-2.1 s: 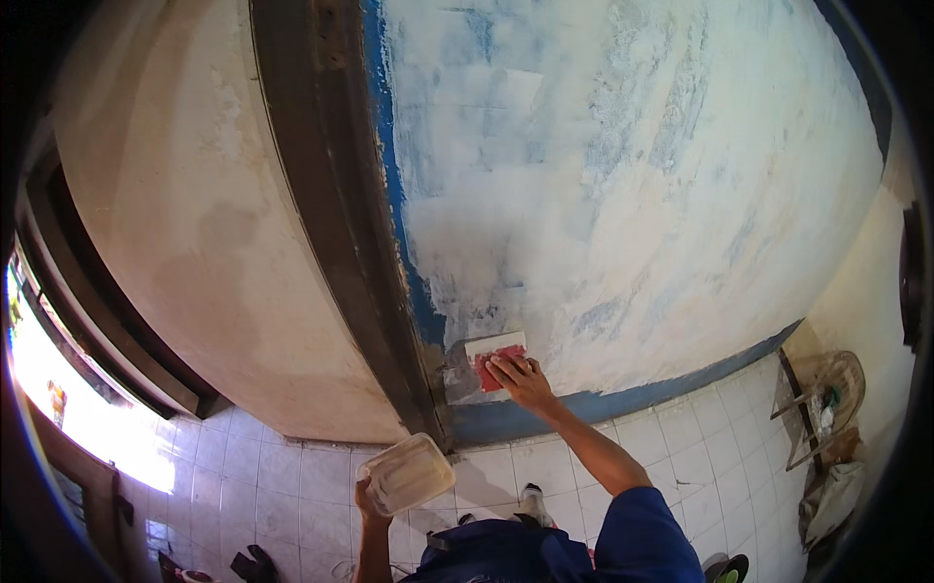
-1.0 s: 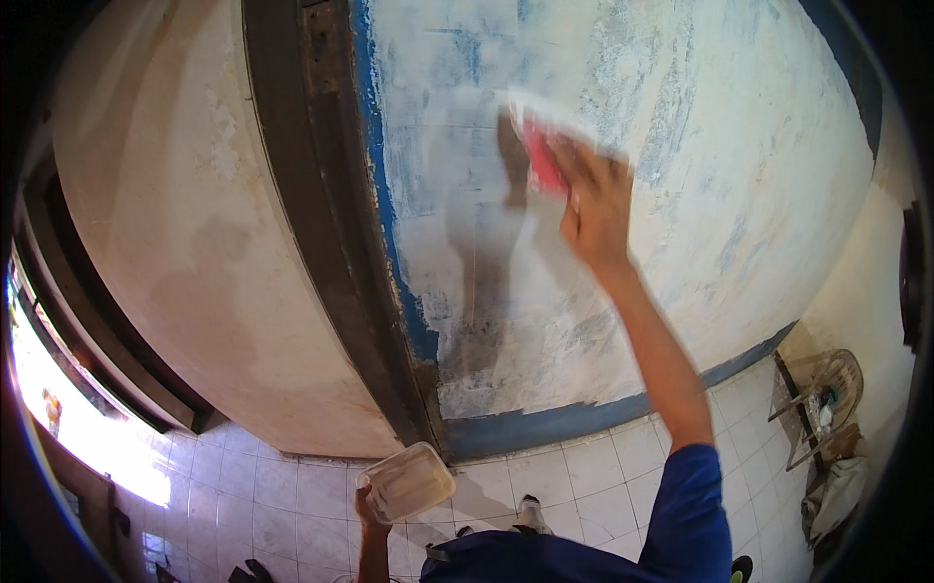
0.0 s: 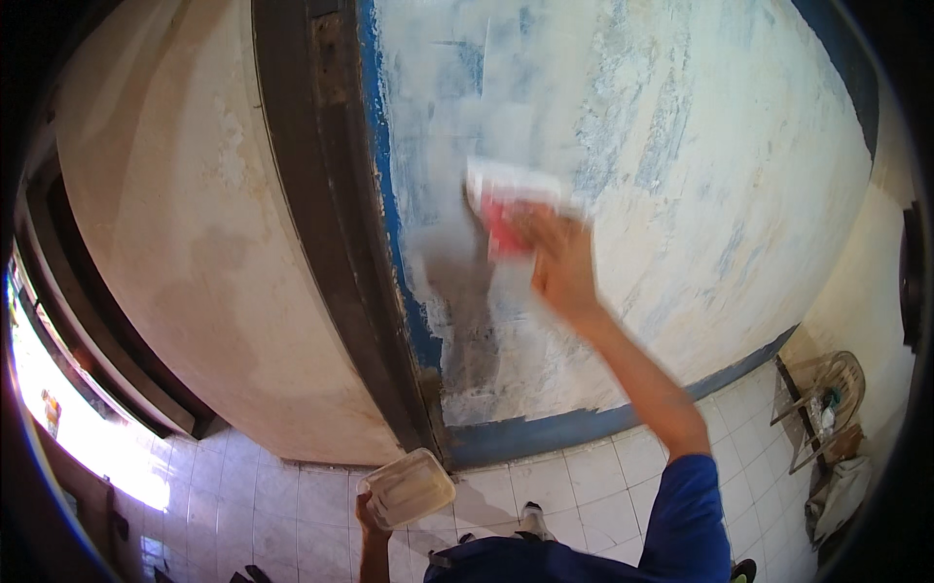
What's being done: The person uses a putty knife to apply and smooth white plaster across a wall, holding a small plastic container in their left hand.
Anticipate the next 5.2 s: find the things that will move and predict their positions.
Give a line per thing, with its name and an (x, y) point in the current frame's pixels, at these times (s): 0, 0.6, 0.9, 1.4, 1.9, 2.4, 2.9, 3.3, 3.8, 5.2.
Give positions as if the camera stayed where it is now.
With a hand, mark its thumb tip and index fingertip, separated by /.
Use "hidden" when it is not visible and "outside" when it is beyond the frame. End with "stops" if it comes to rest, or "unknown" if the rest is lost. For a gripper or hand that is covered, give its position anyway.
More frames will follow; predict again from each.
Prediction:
red putty knife: (517, 208) (478, 275) (466, 332) (435, 141) (474, 274) (573, 194) (585, 148) (608, 177) (571, 246) (557, 235)
small rectangular plastic container: (407, 488) (406, 490) (403, 488) (403, 491) (401, 490) (411, 484) (418, 480) (414, 480) (424, 478) (428, 467)
left hand: (365, 494)/(383, 478) (364, 495)/(381, 480) (359, 493)/(377, 477) (361, 499)/(379, 479) (358, 496)/(375, 478) (367, 489)/(387, 472) (375, 485)/(394, 469) (373, 484)/(392, 467) (381, 480)/(401, 463) (386, 471)/(404, 452)
right hand: (537, 252)/(507, 213) (485, 302)/(466, 277) (478, 358)/(456, 334) (444, 173)/(414, 138) (493, 313)/(473, 271) (591, 229)/(563, 195) (599, 190)/(584, 151) (626, 211)/(612, 174) (593, 272)/(571, 243) (584, 258)/(563, 232)

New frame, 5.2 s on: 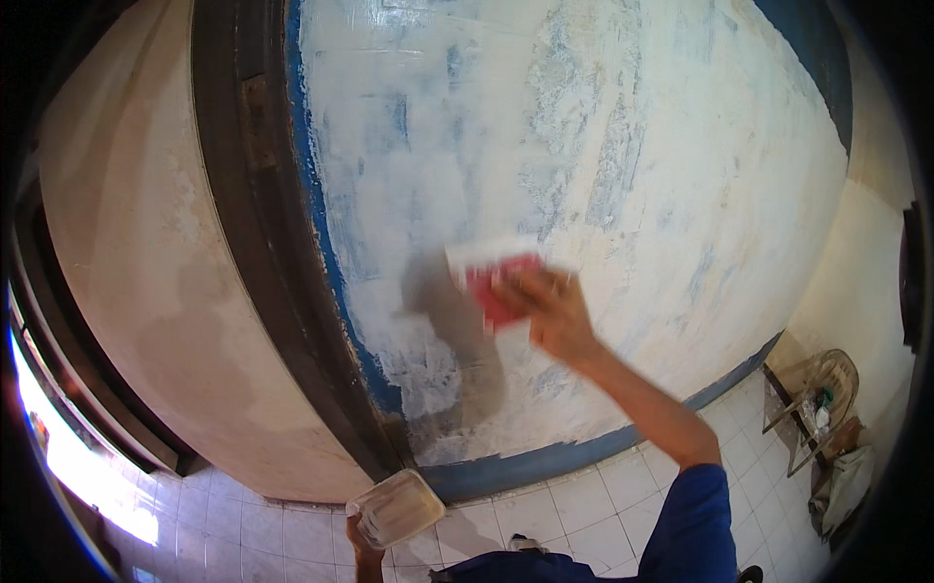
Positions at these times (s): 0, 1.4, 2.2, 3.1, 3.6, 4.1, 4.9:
red putty knife: (498, 284) (562, 255) (518, 356) (516, 397) (508, 391) (541, 341) (547, 369)
small rectangular plastic container: (397, 509) (385, 516) (388, 515) (385, 515) stops
left hand: (355, 513)/(373, 495) (345, 520)/(362, 501) (346, 521)/(365, 505) (343, 519)/(360, 501) stops
right hand: (529, 305)/(502, 283) (575, 282)/(573, 254) (519, 383)/(517, 350) (528, 418)/(512, 397) (513, 414)/(510, 385) (556, 365)/(540, 346) (546, 396)/(548, 373)

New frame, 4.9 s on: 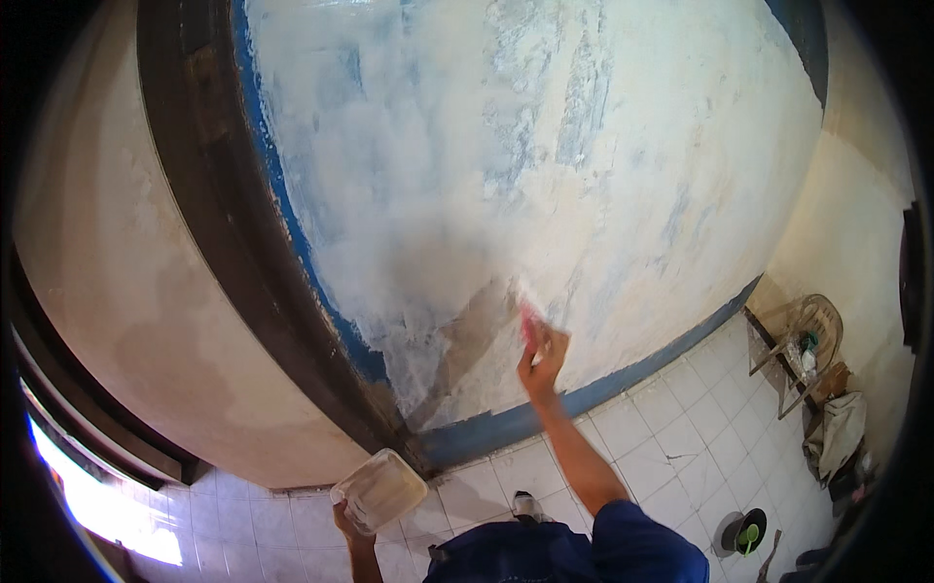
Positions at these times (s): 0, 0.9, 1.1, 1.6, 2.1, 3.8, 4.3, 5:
red putty knife: (531, 316) (512, 302) (490, 265) (499, 348) (498, 355) (493, 372) (504, 342) (521, 339)
right hand: (532, 345)/(533, 321) (514, 324)/(515, 299) (504, 289)/(483, 271) (501, 377)/(486, 356) (500, 383)/(501, 353) (509, 390)/(494, 366) (511, 368)/(507, 339) (535, 361)/(521, 337)

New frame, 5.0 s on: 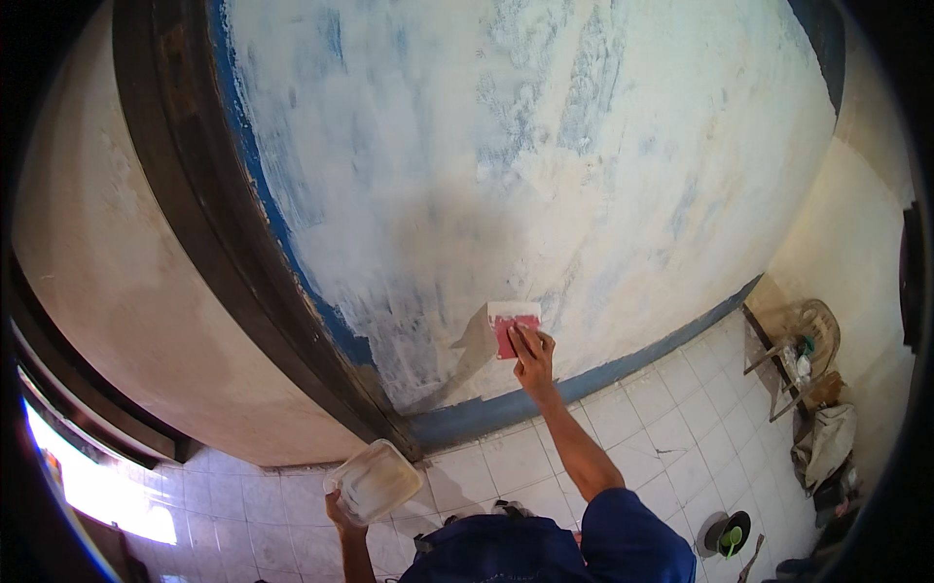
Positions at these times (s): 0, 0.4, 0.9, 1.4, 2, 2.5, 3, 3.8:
red putty knife: (514, 328) (486, 312) (467, 327) (463, 219) (511, 313) (525, 300) (504, 342) (516, 309)
left hand: (334, 490)/(349, 469) (333, 488)/(347, 468) (332, 497)/(347, 476) (321, 505)/(335, 483) (319, 500)/(333, 479) (326, 492)/(340, 471) (327, 495)/(342, 474) (321, 500)/(336, 478)
right hand: (527, 352)/(513, 327) (489, 343)/(487, 312) (484, 353)/(474, 327) (475, 251)/(453, 229) (508, 352)/(508, 322) (523, 335)/(524, 304) (520, 364)/(504, 342) (505, 347)/(514, 315)

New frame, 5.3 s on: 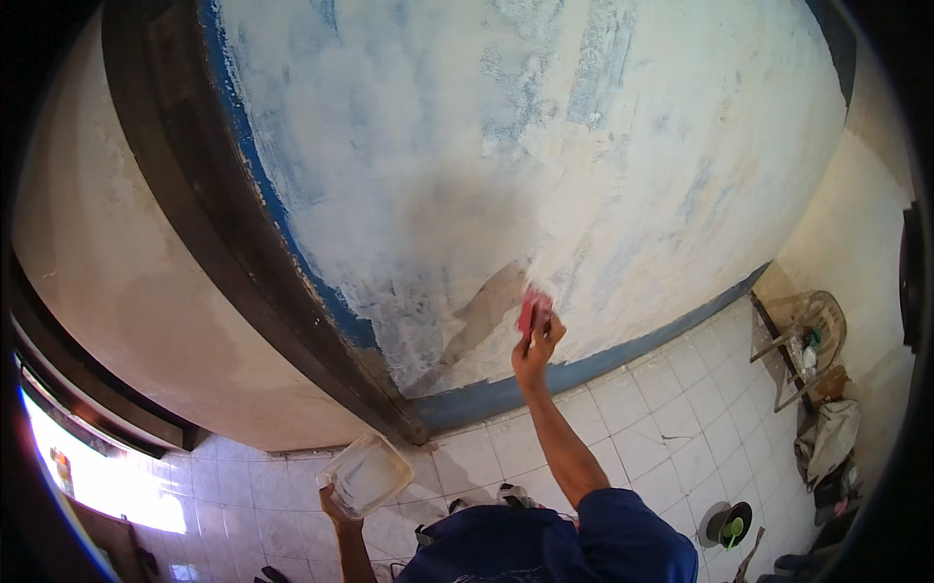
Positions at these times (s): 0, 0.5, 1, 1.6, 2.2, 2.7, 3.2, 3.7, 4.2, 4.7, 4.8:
red putty knife: (534, 306) (476, 350) (396, 38) (430, 340) (483, 300) (509, 52) (488, 253) (488, 355) (505, 361) outside hidden
small rectangular plastic container: (368, 475) (374, 472) (361, 484) (361, 482) (373, 474) (381, 460) (387, 462) (405, 451) (449, 442) (425, 449) (420, 449)
left hand: (327, 484)/(341, 462) (333, 484)/(346, 462) (321, 494)/(333, 472) (320, 490)/(335, 469) (332, 481)/(346, 460) (339, 469)/(352, 449) (345, 473)/(357, 452) (360, 455)/(377, 440) (397, 437)/(420, 427) (379, 456)/(397, 442) (375, 457)/(393, 441)
right hand: (523, 334)/(527, 309) (486, 369)/(485, 350) (444, 50)/(398, 23) (449, 359)/(429, 347) (499, 321)/(481, 307) (537, 86)/(514, 57) (503, 273)/(484, 260) (498, 373)/(499, 366) (520, 350)/(520, 337) unknown

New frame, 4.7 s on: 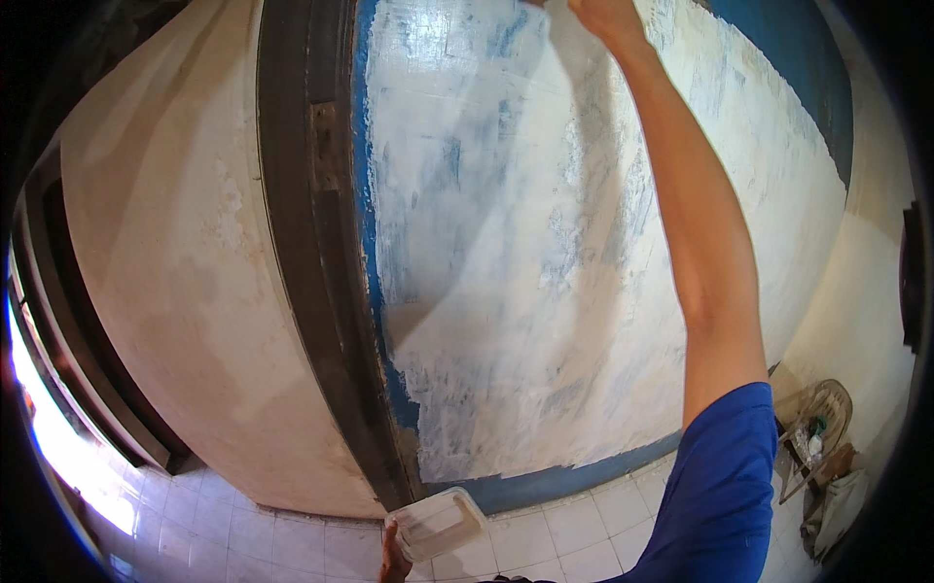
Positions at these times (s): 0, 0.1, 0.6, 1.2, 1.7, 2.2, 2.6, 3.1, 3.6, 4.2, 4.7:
red putty knife: (553, 64) outside (501, 271) outside (481, 318) (462, 308) (446, 300) (427, 298) (408, 297) outside (494, 237)
small rectangular plastic container: (436, 523) (432, 522) (424, 522) (422, 516) (421, 518) (416, 516) (409, 522) (407, 515) (402, 520) hidden hidden
left hand: (392, 523)/(410, 514) (388, 523)/(406, 513) (383, 522)/(398, 513) (381, 518)/(397, 508) (377, 516)/(398, 510) (378, 518)/(393, 506) (368, 521)/(388, 513) (367, 517)/(388, 509) (363, 522)/(380, 511) unknown
right hand: outside (556, 3)/outside (509, 298)/(489, 273) outside (489, 340)/(466, 322) outside (454, 328)/(426, 310) outside (414, 327)/(388, 308) outside (500, 268)/(482, 250)

